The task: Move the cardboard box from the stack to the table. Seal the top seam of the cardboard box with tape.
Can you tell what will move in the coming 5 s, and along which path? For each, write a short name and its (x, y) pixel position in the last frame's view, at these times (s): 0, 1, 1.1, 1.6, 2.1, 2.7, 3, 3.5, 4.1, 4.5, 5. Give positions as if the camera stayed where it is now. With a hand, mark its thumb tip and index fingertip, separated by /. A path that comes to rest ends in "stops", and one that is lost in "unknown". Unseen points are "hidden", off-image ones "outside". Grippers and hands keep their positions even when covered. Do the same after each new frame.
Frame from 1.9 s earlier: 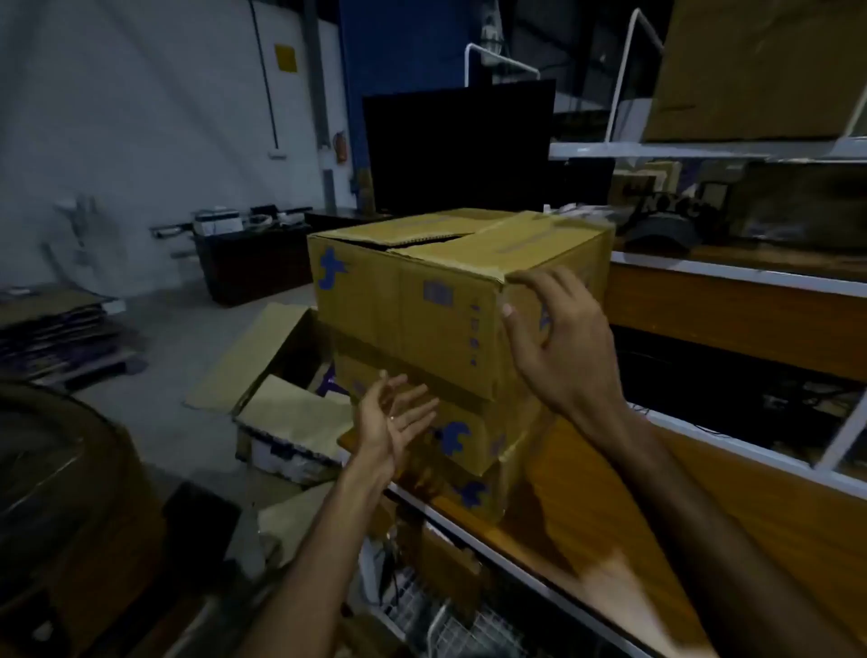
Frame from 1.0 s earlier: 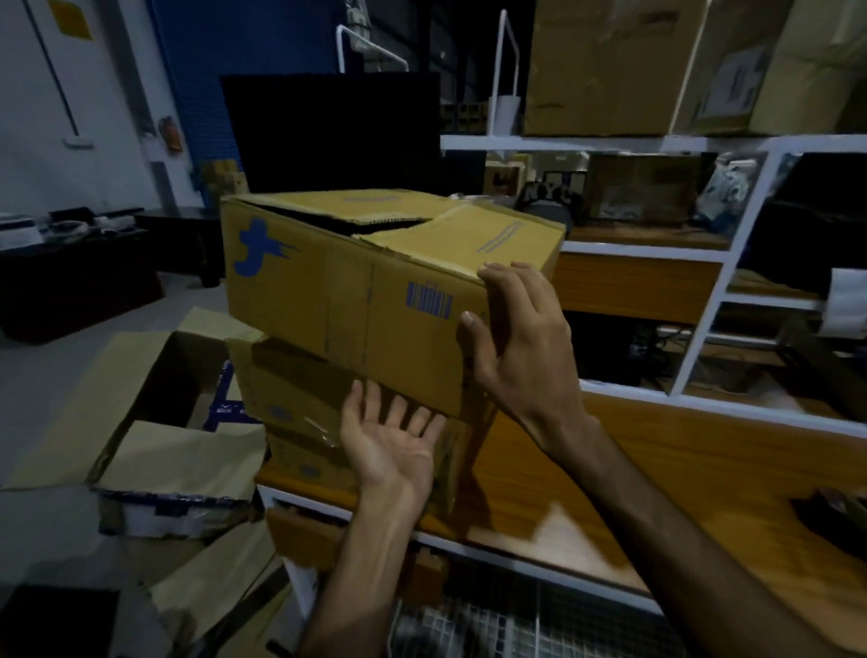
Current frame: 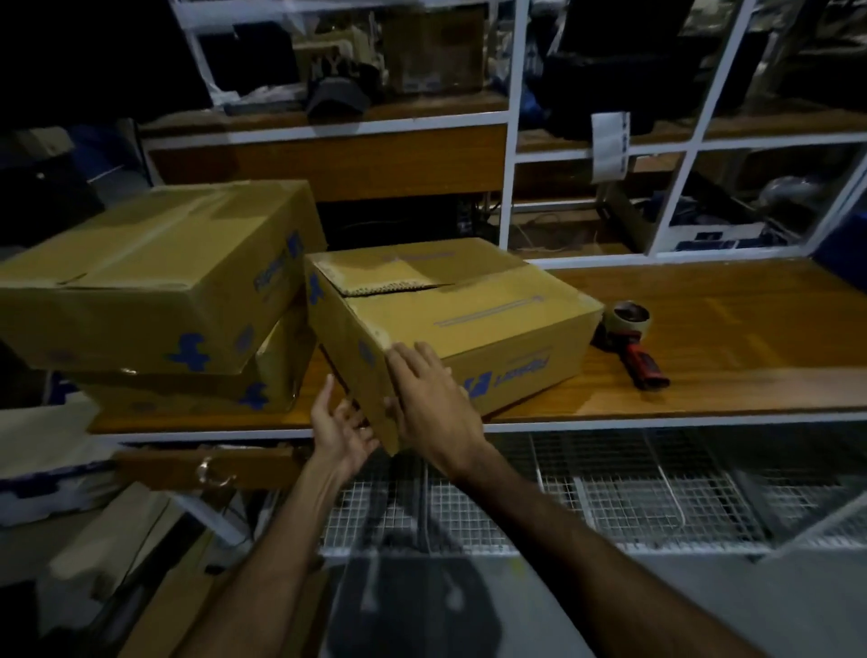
yellow-brown Flipkart cardboard box: (447, 326) (421, 330) (427, 328) (473, 314) (490, 301) (488, 307) (486, 317) (548, 318) (558, 320) stops
red and black tape dispenser with tape roll: (629, 339) (629, 339) (629, 339) (629, 339) (623, 328) (632, 301) (625, 239) (522, 242) (498, 237) (506, 227) (501, 213)
left hand: (339, 373)/(376, 386) (353, 368)/(332, 349) (354, 356)/(336, 335) (390, 333)/(372, 316) (523, 340)/(503, 315) (465, 316)/(445, 305) (411, 304)/(391, 291) (470, 310)/(445, 287) (458, 243)/(471, 282) (466, 258)/(476, 276) (441, 257)/(472, 259)
right hand: (392, 399)/(390, 346) (536, 324)/(562, 317) (546, 334)/(573, 328) (575, 338)/(598, 328) (623, 353)/(630, 329) (631, 311)/(643, 296) (612, 262)/(628, 243) (522, 272)/(530, 248) (500, 276)/(509, 246) (507, 265)/(517, 234) (509, 251)/(517, 224)

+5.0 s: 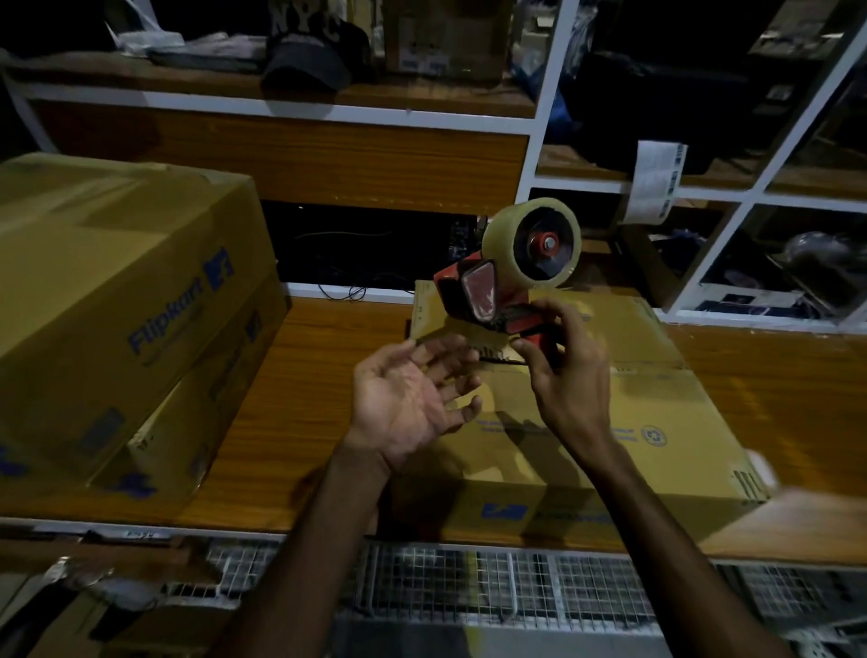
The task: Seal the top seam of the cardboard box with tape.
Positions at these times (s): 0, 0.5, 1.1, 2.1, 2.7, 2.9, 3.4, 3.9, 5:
red and black tape dispenser with tape roll: (515, 278) (493, 273) (496, 278) (496, 317) (497, 315) (492, 315) (475, 315) (498, 321) (604, 327)
left hand: (421, 341)/(466, 346) (429, 346)/(431, 344) (366, 351)/(373, 351) (399, 370)/(401, 368) (401, 369)/(397, 357) (427, 374)/(412, 338) (416, 371)/(417, 337) (425, 370)/(422, 350) (551, 396)/(514, 352)
right hand: (520, 339)/(537, 302) (515, 330)/(517, 296) (526, 337)/(520, 294) (497, 364)/(519, 336) (498, 365)/(520, 335) (501, 364)/(514, 330) (513, 349)/(500, 322) (544, 352)/(526, 323) (651, 358)/(644, 324)

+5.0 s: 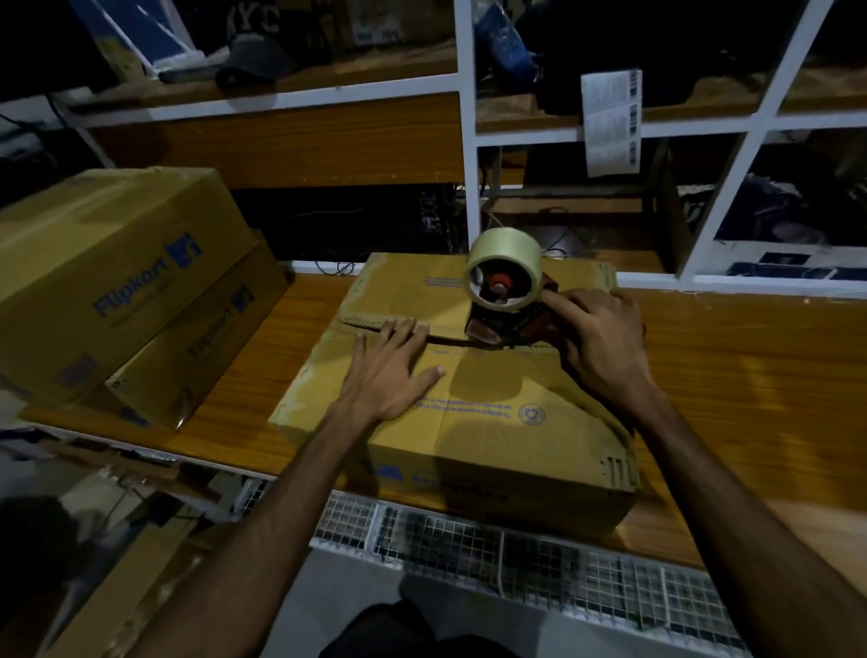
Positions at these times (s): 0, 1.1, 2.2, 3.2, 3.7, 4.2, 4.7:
red and black tape dispenser with tape roll: (509, 293) (614, 315) (729, 345) (661, 372) (628, 353) (658, 364) (650, 366)
left hand: (440, 364)/(421, 320) (407, 348)/(376, 304) (647, 416)/(612, 335) (567, 386)/(556, 322) (567, 386)/(556, 323) (558, 387)/(549, 324) (550, 385)/(543, 324)
right hand: (559, 327)/(544, 289) (670, 361)/(653, 324) (736, 379)/(743, 355) (721, 421)/(697, 375) (675, 394)/(664, 352) (721, 416)/(698, 370) (704, 418)/(685, 369)

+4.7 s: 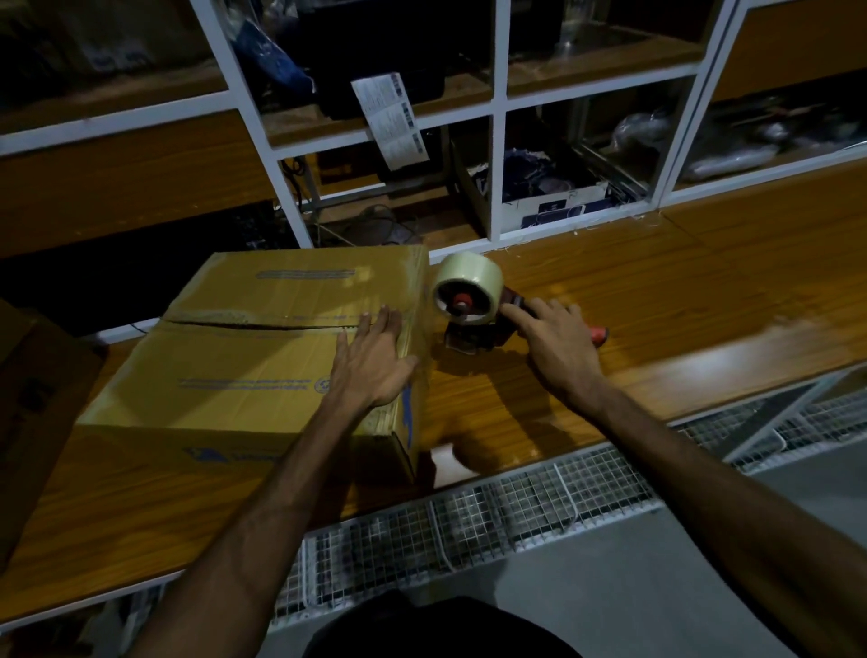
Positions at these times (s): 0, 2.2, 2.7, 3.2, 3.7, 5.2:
yellow-brown Flipkart cardboard box: (271, 357) (271, 357) (271, 357) (271, 357) (251, 367) (255, 381)
red and black tape dispenser with tape roll: (484, 309) (509, 324) stops
left hand: (416, 354)/(393, 305) (403, 373)/(383, 314) (386, 343)/(384, 317) (362, 349)/(371, 322) (209, 324)/(186, 308) (156, 339)/(178, 371)
right hand: (531, 334)/(507, 302) (499, 348)/(505, 343) (398, 343)/(413, 339) (377, 335)/(399, 348) (381, 332)/(389, 318) (323, 336)/(379, 307)

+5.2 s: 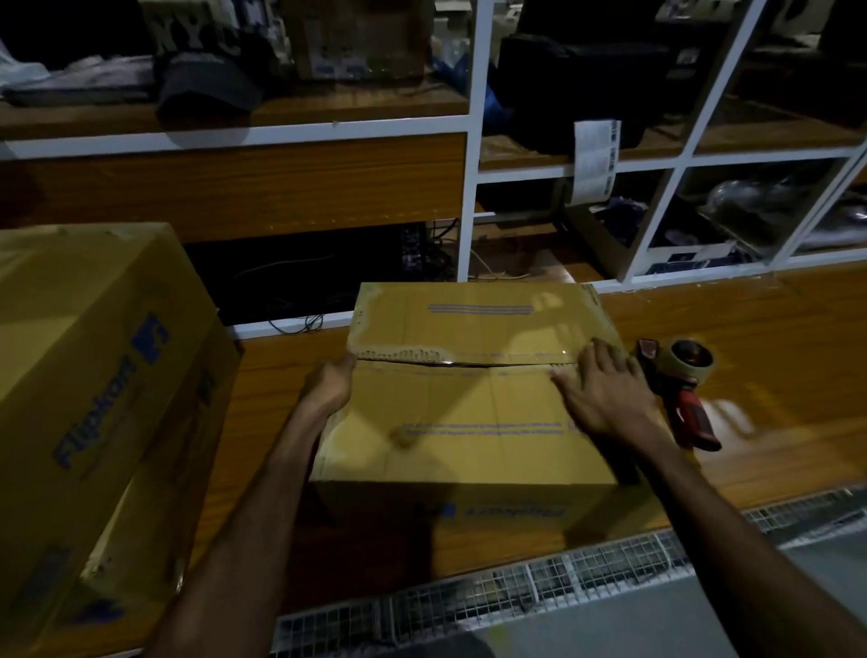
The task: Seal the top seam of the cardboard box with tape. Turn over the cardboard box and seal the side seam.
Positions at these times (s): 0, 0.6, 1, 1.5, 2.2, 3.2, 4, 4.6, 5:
yellow-brown Flipkart cardboard box: (481, 400) (487, 401) (484, 405) (516, 438) (503, 418) (500, 407) stops
red and black tape dispenser with tape roll: (677, 380) (677, 380) (677, 380) (677, 380) (677, 380) (680, 374) (720, 321) (673, 319) (579, 354)
left hand: (353, 344)/(350, 377) (513, 407)/(473, 381) (678, 443)/(622, 388) (588, 595)/(571, 510) (476, 522)/(478, 478) (654, 377)/(639, 367) (642, 327)/(648, 372) (600, 371)/(610, 391) (486, 428)/(489, 436)
right hand: (557, 363)/(591, 339) (596, 312)/(603, 320) (569, 298)/(584, 313) (657, 398)/(648, 393) (661, 465)/(661, 433) (675, 395)/(673, 381) (697, 369)/(708, 340) (652, 378)/(666, 343) (589, 419)/(592, 380)

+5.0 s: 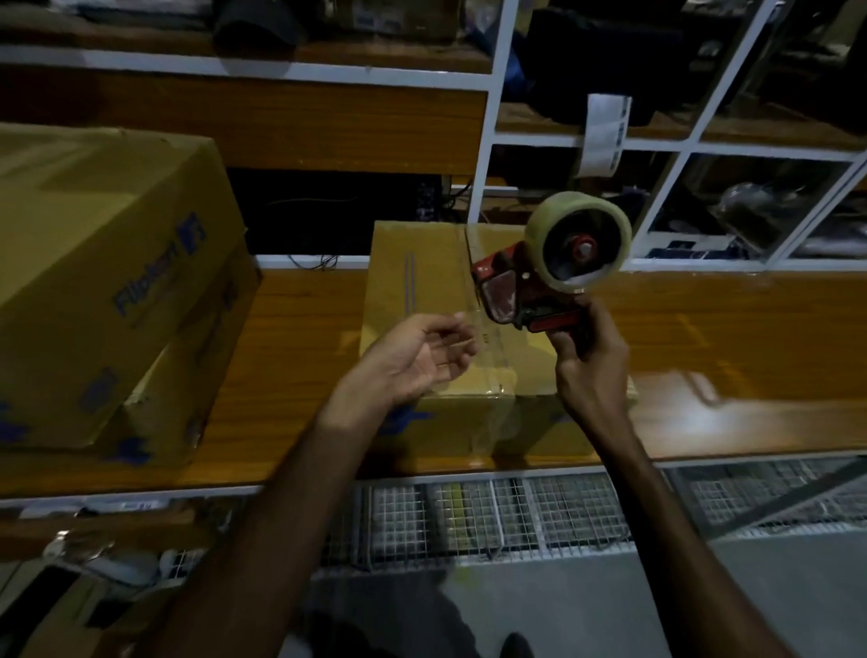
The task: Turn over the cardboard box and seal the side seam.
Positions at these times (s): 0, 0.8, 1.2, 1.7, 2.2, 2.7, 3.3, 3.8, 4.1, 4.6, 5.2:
red and black tape dispenser with tape roll: (553, 275) (479, 322) (476, 338) (483, 337) (476, 338) (584, 334) (682, 357) (669, 356) (726, 382) (680, 385) (720, 372)
left hand: (466, 325)/(467, 330) (301, 393)/(295, 398) (336, 419)/(337, 423) (356, 448)/(350, 445) (390, 412)/(386, 383) (377, 405)/(380, 380) (434, 419)/(437, 383) (590, 401)/(580, 374) (581, 403)/(577, 374) stops
right hand: (555, 333)/(561, 298) (517, 377)/(506, 336) (517, 390)/(504, 347) (525, 390)/(509, 349) (512, 387)/(503, 345) (611, 375)/(609, 342) (684, 406)/(677, 379) (667, 401)/(668, 378) (734, 424)/(732, 403) (745, 418)/(714, 384) (775, 413)/(752, 377)

